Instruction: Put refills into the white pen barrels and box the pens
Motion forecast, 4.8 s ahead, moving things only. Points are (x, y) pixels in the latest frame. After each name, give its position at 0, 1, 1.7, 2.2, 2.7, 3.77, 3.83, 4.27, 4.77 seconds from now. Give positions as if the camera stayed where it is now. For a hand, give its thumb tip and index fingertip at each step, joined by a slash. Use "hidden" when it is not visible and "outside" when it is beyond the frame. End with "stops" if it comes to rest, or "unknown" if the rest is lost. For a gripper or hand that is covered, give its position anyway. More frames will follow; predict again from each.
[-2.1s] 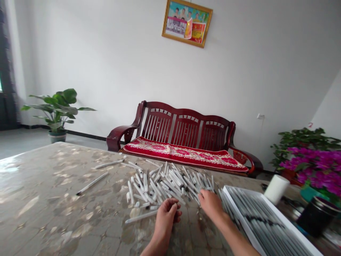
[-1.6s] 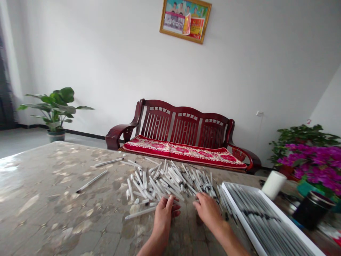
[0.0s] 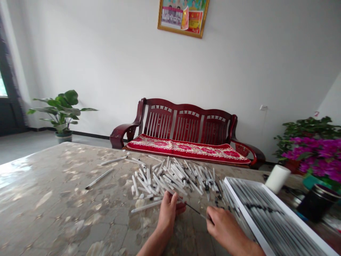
white pen barrel: (170, 200) (174, 192) (178, 198) (179, 198) (179, 199) (181, 201) stops
left hand: (179, 190)/(176, 194) (179, 193)/(177, 192) (187, 198)/(183, 198) (187, 198)/(182, 198) (188, 198)/(184, 200) (191, 200)/(185, 202) (191, 201)/(185, 202) (191, 201)/(185, 202) (194, 203)/(188, 203)
right hand: (212, 219)/(208, 223) (225, 209)/(222, 208) (194, 203)/(195, 204) (196, 204)/(195, 204) (195, 203)/(194, 204) (197, 201)/(196, 214) (197, 201)/(196, 213) (195, 202)/(196, 211) (200, 200)/(198, 215)

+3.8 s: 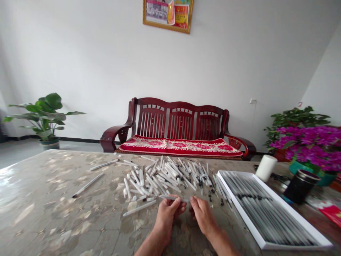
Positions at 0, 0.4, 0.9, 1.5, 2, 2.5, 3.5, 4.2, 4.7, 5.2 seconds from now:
white pen barrel: (174, 199) (174, 198) (176, 199) (181, 222) (156, 187) (162, 190) (168, 189) (211, 187) (274, 207) (252, 201)
left hand: (183, 198)/(178, 199) (183, 198)/(179, 200) (186, 200)/(181, 201) (183, 203)/(183, 214) (154, 187)/(153, 189) (160, 187)/(159, 189) (166, 188)/(166, 188) (176, 195)/(172, 190) stops
right hand: (190, 197)/(190, 209) (188, 198)/(189, 207) (192, 196)/(191, 211) (185, 197)/(184, 208) (171, 193)/(165, 194) (182, 185)/(185, 183) (180, 188)/(181, 188) (212, 180)/(213, 183) (274, 208)/(282, 212) (248, 195)/(249, 196)

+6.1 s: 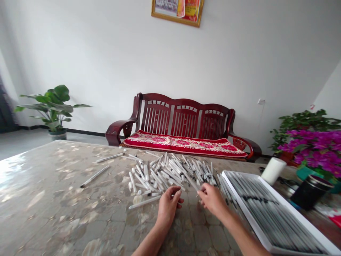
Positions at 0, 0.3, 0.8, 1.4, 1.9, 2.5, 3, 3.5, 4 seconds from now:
white pen barrel: (192, 184) (178, 189) (166, 187) (165, 187) (165, 187) (168, 189) (170, 185) stops
small black pen tip: hidden hidden hidden hidden hidden hidden (190, 180) (186, 180) (184, 185)
left hand: (182, 191)/(181, 190) (181, 187)/(179, 192) (168, 182)/(168, 186) (165, 183)/(166, 185) (164, 184)/(165, 186) (173, 181)/(172, 187) (173, 184)/(172, 184) stops
right hand: (198, 192)/(198, 196) (189, 195)/(187, 199) (193, 185)/(192, 184) (204, 212)/(198, 213) (205, 212)/(197, 213) (207, 200)/(202, 201) (187, 178)/(189, 183) (187, 181)/(184, 181) (184, 185)/(183, 184)

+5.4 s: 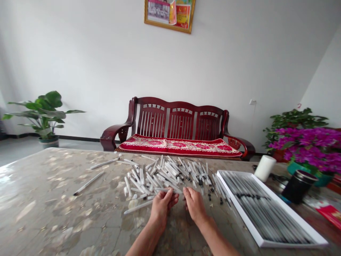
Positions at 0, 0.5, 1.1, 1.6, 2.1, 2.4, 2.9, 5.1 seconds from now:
white pen barrel: (170, 190) (169, 190) (173, 190) (178, 209) (166, 187) (166, 187) (168, 188) (268, 204)
left hand: (174, 188)/(172, 192) (174, 188)/(171, 193) (178, 191)/(175, 191) (183, 197)/(183, 208) (170, 186)/(168, 188) (167, 185)/(166, 187) (168, 185)/(166, 189) (179, 198)/(176, 193)
right hand: (184, 187)/(182, 199) (182, 189)/(182, 197) (186, 185)/(186, 201) (189, 183)/(187, 194) (194, 190)/(191, 189) (200, 193)/(193, 191) (184, 188)/(185, 187) (267, 201)/(269, 200)

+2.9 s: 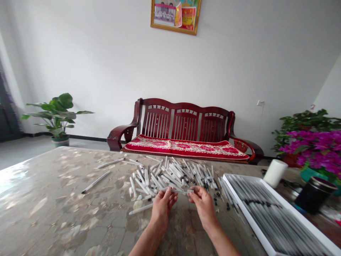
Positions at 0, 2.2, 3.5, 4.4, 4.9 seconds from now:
white pen barrel: (173, 190) (280, 212) hidden hidden hidden
white pen barrel: hidden hidden (199, 180) (174, 196) (173, 192)
left hand: (172, 187)/(170, 190) (184, 201)/(181, 195) (181, 194)/(179, 194) (180, 190)/(179, 196) (180, 190)/(175, 193)
right hand: (189, 191)/(190, 190) (278, 209)/(281, 208) (206, 188)/(205, 190) (206, 192)/(209, 193) (213, 196)/(214, 194)

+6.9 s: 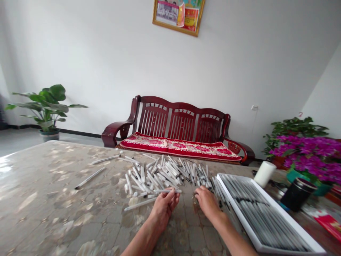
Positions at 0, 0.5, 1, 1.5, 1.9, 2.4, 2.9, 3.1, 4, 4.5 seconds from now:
white pen barrel: (167, 191) (168, 191) (169, 192) (170, 193) (170, 194) (171, 195) (171, 194) (172, 195) (170, 195) (179, 200)
left hand: (175, 191)/(172, 190) (176, 191)/(174, 191) (179, 192)/(175, 193) (180, 194)/(176, 194) (181, 194)/(177, 195) (181, 194)/(176, 195) (181, 194)/(177, 196) (181, 194)/(177, 196) (184, 196)/(179, 197) (184, 193)/(187, 208)
right hand: (197, 196)/(194, 197) (185, 194)/(184, 191) (185, 196)/(184, 195) (185, 195)/(184, 198) (185, 195)/(183, 201) (186, 193)/(184, 204) (185, 194)/(184, 203) (186, 192)/(184, 203) (186, 191)/(186, 204) (193, 192)/(196, 206)

